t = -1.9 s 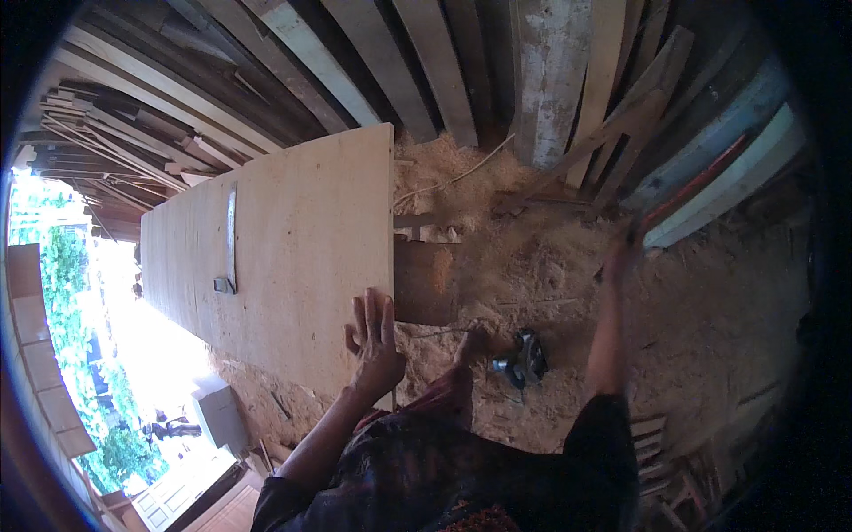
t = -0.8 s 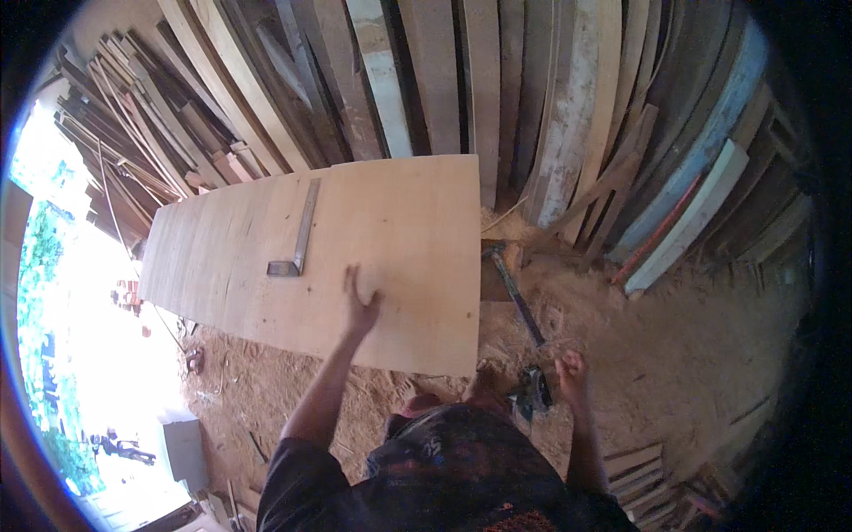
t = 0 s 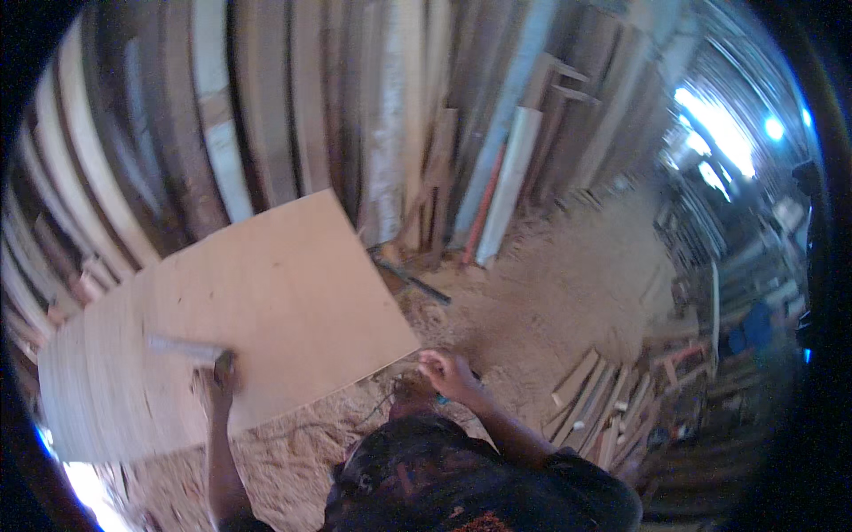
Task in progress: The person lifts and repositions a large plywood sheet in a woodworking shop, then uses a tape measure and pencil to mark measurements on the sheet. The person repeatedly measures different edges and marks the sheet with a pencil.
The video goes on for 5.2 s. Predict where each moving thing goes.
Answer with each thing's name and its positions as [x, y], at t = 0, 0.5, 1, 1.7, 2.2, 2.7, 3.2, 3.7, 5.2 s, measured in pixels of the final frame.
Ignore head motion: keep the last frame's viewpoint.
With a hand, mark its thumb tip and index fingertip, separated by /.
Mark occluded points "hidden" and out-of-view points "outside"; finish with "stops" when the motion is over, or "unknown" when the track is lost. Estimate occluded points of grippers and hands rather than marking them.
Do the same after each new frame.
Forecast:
metal try square: [193, 350] [399, 304] [494, 429] [490, 499] [500, 510] [480, 508] outside [473, 513] [456, 515]
left hand: [229, 368]/[216, 364] [397, 374]/[382, 352] [504, 426]/[514, 407] unknown
right hand: [422, 366]/[424, 356] [397, 373]/[397, 331] [484, 429]/[505, 421] [463, 503]/[458, 504] [474, 512]/[463, 512] [467, 507]/[457, 510] outside [459, 516]/[453, 524] [440, 512]/[432, 521]

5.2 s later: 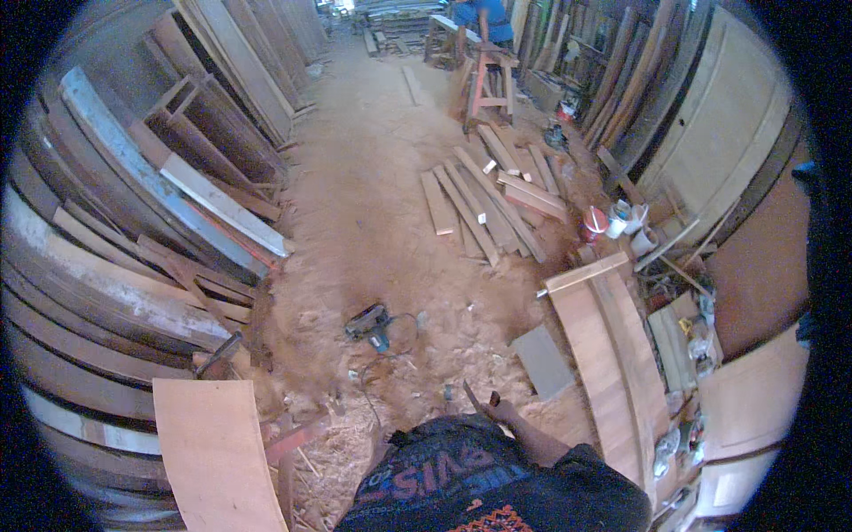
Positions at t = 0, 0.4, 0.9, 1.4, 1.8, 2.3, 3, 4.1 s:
metal try square: [475, 399] [493, 404] [491, 392] [472, 393] [471, 392] [480, 393] [487, 396] [485, 401]
left hand: [395, 434]/[383, 424] [327, 426]/[318, 420] [276, 451]/[237, 448] [280, 454]/[240, 449] [280, 454]/[241, 449] [294, 441]/[254, 440] [421, 431]/[407, 416] [438, 435]/[431, 428]

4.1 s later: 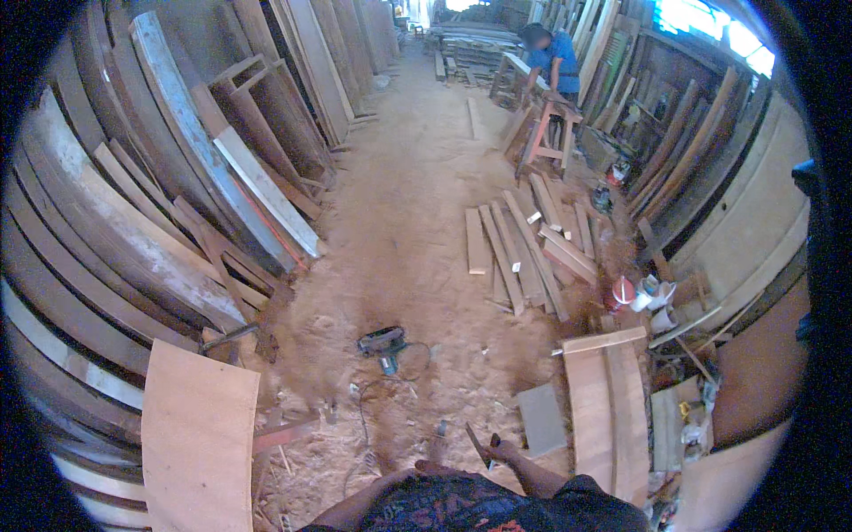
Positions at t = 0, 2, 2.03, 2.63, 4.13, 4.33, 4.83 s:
metal try square: [478, 444] [292, 433] [289, 444] [320, 338] outside [189, 469] outside
left hand: [425, 467]/[420, 459] [222, 508]/[207, 507] [222, 508]/[207, 507] [222, 510]/[209, 508] outside outside outside
right hand: [477, 446]/[493, 450] [294, 430]/[296, 423] [291, 447]/[292, 439] [327, 364]/[335, 368] [225, 517]/[224, 519] [198, 468]/[197, 469] outside

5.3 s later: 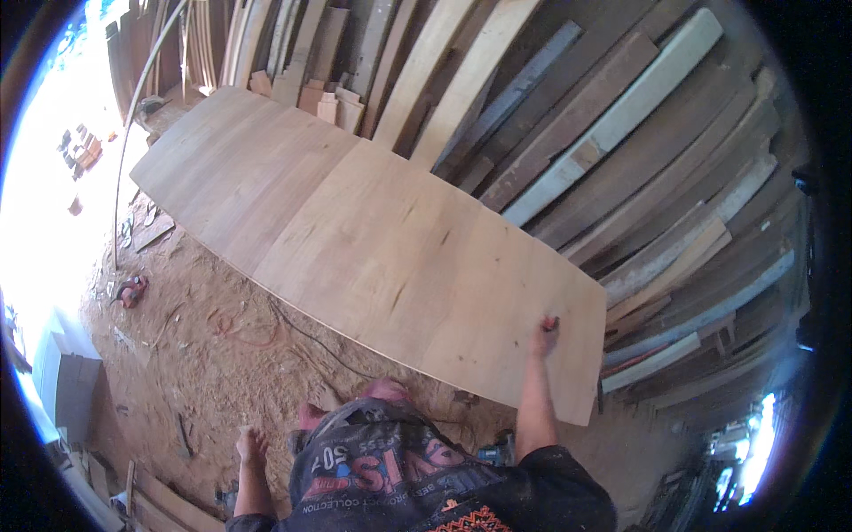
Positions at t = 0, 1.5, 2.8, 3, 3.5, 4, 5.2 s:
metal try square: [549, 317] [209, 300] [145, 212] [132, 202] [236, 223] [215, 307] [145, 352]
left hand: [250, 426]/[253, 428] [202, 386]/[210, 387] [157, 352]/[162, 355] [140, 321]/[145, 324] [122, 271]/[124, 273] [141, 209]/[148, 213] [173, 170]/[178, 172]
right hand: [541, 315]/[544, 317] [212, 297]/[204, 293] [148, 210]/[147, 208] [128, 203]/[127, 202] [230, 217]/[233, 226] [192, 335]/[196, 333] [144, 342]/[152, 353]

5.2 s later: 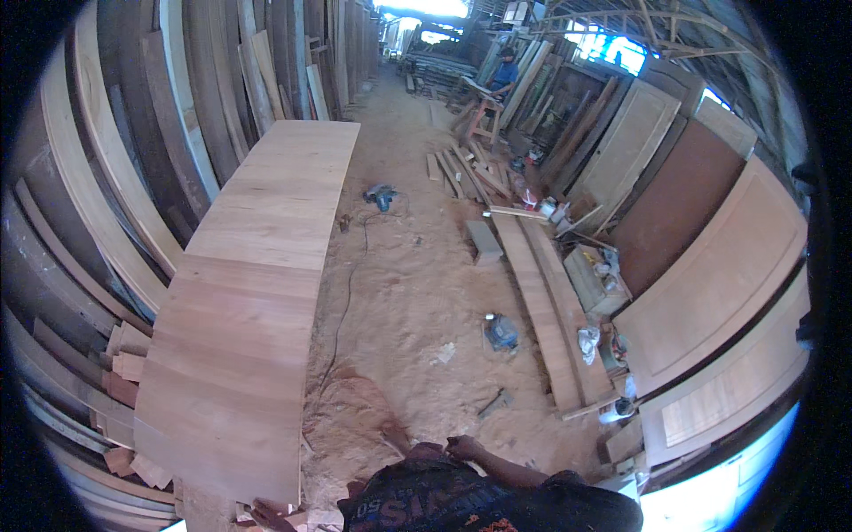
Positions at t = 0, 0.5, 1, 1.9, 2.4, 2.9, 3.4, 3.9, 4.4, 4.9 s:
metal try square: [450, 446] [439, 445] [436, 445] [447, 444] [446, 437] [449, 439] [451, 441] [453, 443] [434, 434] [447, 444]
left hand: [258, 501]/[256, 501] [256, 498]/[266, 494] [265, 503]/[289, 498] [273, 509]/[273, 502] [268, 509]/[275, 502] [203, 485]/[178, 488] [158, 401]/[143, 392] [250, 417]/[223, 407] [300, 443]/[274, 428] [302, 446]/[282, 429]
right hand: [442, 450]/[446, 442] [427, 454]/[436, 447] [424, 453]/[433, 446] [435, 450]/[444, 446] [436, 444]/[444, 439] [443, 427]/[445, 427] [423, 441]/[431, 440] [441, 449]/[451, 447] [427, 440]/[438, 438] [439, 450]/[446, 450]

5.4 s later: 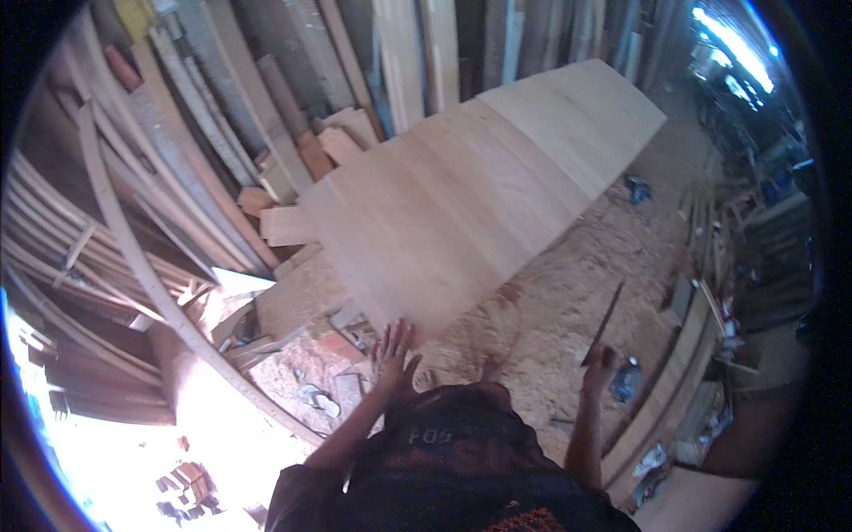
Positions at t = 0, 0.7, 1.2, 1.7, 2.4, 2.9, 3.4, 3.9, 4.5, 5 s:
metal try square: [603, 326] [530, 191] [420, 165] [458, 160] [302, 300] [278, 294] [276, 300] [292, 292] hidden hidden
left hand: [419, 357]/[409, 326] [389, 349]/[370, 331] [410, 313]/[372, 299] [420, 308]/[381, 296] [365, 339]/[372, 334] [301, 332]/[294, 327] [297, 337]/[276, 331] [389, 272]/[372, 252] [549, 267]/[551, 250] [568, 198]/[569, 187]
right hand: [597, 348]/[591, 353] [542, 214]/[536, 218] [426, 214]/[422, 213] [475, 178]/[470, 184] [368, 304]/[365, 308] [440, 325]/[437, 331] [421, 324]/[419, 330] [537, 333]/[533, 338] [571, 369]/[564, 372] [600, 318]/[594, 321]

